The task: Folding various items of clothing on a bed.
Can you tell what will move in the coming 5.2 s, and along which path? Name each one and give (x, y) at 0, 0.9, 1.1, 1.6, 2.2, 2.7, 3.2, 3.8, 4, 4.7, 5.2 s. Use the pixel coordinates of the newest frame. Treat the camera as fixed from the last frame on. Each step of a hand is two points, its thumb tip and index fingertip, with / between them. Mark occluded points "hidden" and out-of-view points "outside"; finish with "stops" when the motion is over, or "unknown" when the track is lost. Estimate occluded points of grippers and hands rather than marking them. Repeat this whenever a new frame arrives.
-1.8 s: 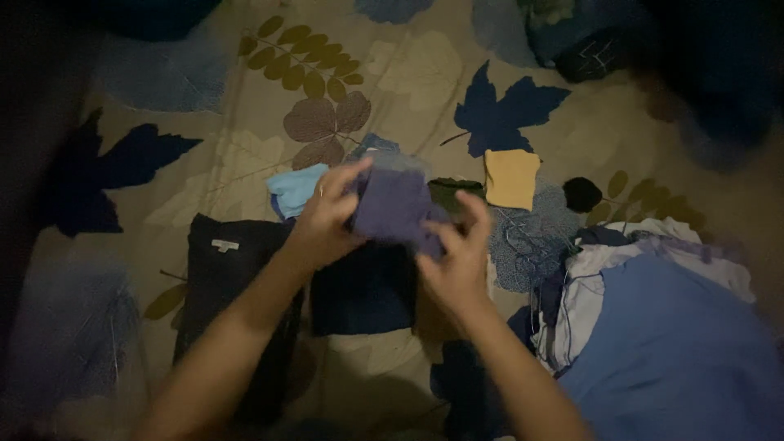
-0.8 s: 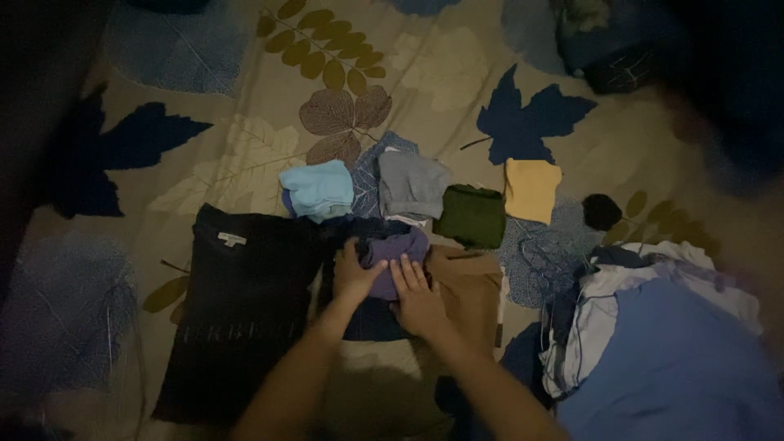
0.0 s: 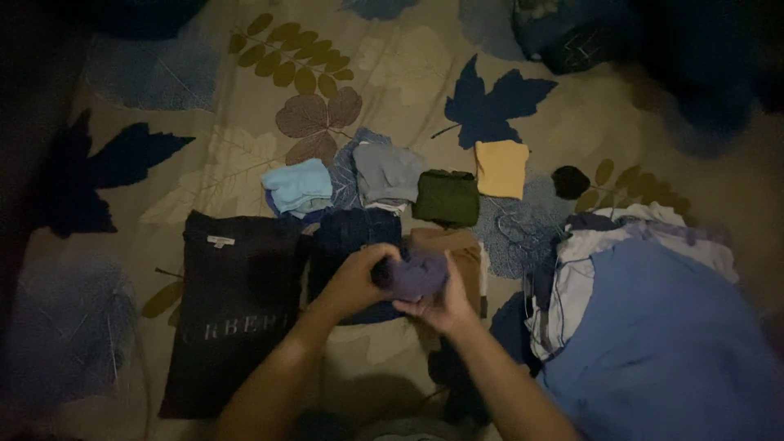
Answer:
small purple garment: (416, 274) (457, 185) (464, 153) (445, 139) (430, 140) stops
thin blue wire hanger: (560, 294) (560, 294) (560, 294) (560, 294) (530, 289) (596, 297) (610, 308) (408, 285) (332, 289) (84, 388) (96, 367)
left hand: (395, 286)/(396, 256) (439, 195)/(427, 168) (438, 164)/(435, 146) (426, 162)/(423, 153) (504, 295)/(510, 273) (570, 357)/(572, 337) (581, 414)/(570, 403) (435, 275)/(428, 267) (339, 273)/(330, 263) (68, 385)/(77, 389) (60, 396)/(61, 390)
right hand: (447, 252)/(411, 261) (468, 181)/(477, 176) (466, 156)/(495, 137) (453, 150)/(474, 123) (531, 307)/(540, 304) (611, 307)/(602, 301) (622, 297)/(612, 299) (449, 334)/(444, 321) (377, 335)/(371, 320) (84, 419)/(84, 408) (90, 397)/(78, 408)

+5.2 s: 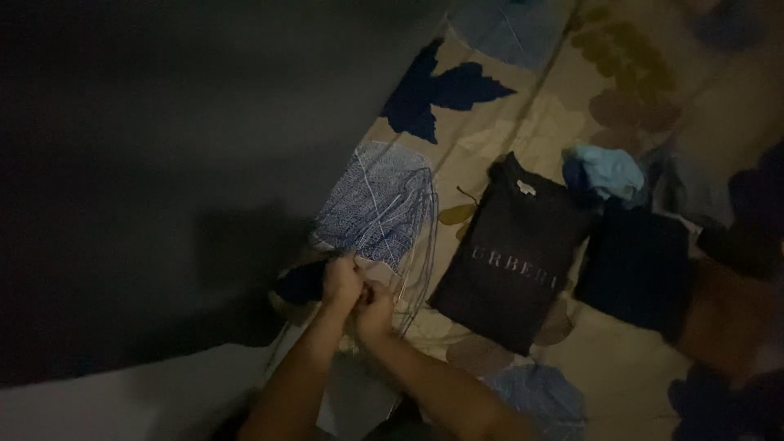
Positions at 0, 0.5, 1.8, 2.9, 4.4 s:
thin blue wire hanger: (380, 257) (405, 254) hidden hidden hidden
large blue shirt: hidden hidden outside outside (527, 274)
left hand: (359, 267)/(356, 262) (380, 257)/(374, 253) outside outside (578, 419)/(575, 406)
right hand: (372, 279)/(366, 283) (380, 298)/(384, 282) outside outside outside

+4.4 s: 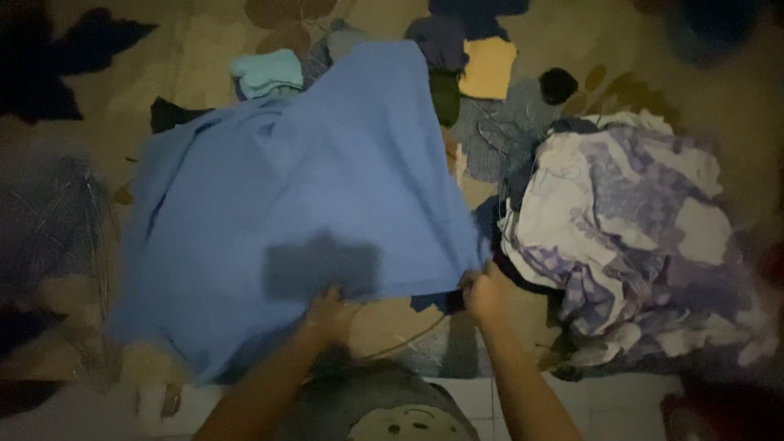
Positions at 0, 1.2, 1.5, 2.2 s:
large blue shirt: (300, 202) (285, 167) (287, 159) (293, 160)
left hand: (356, 317)/(356, 306) (140, 46)/(142, 54) (124, 38)/(100, 21) (294, 58)/(291, 42)
right hand: (468, 278)/(469, 276) (347, 92)/(355, 87) (357, 48)/(346, 35) (393, 25)/outside

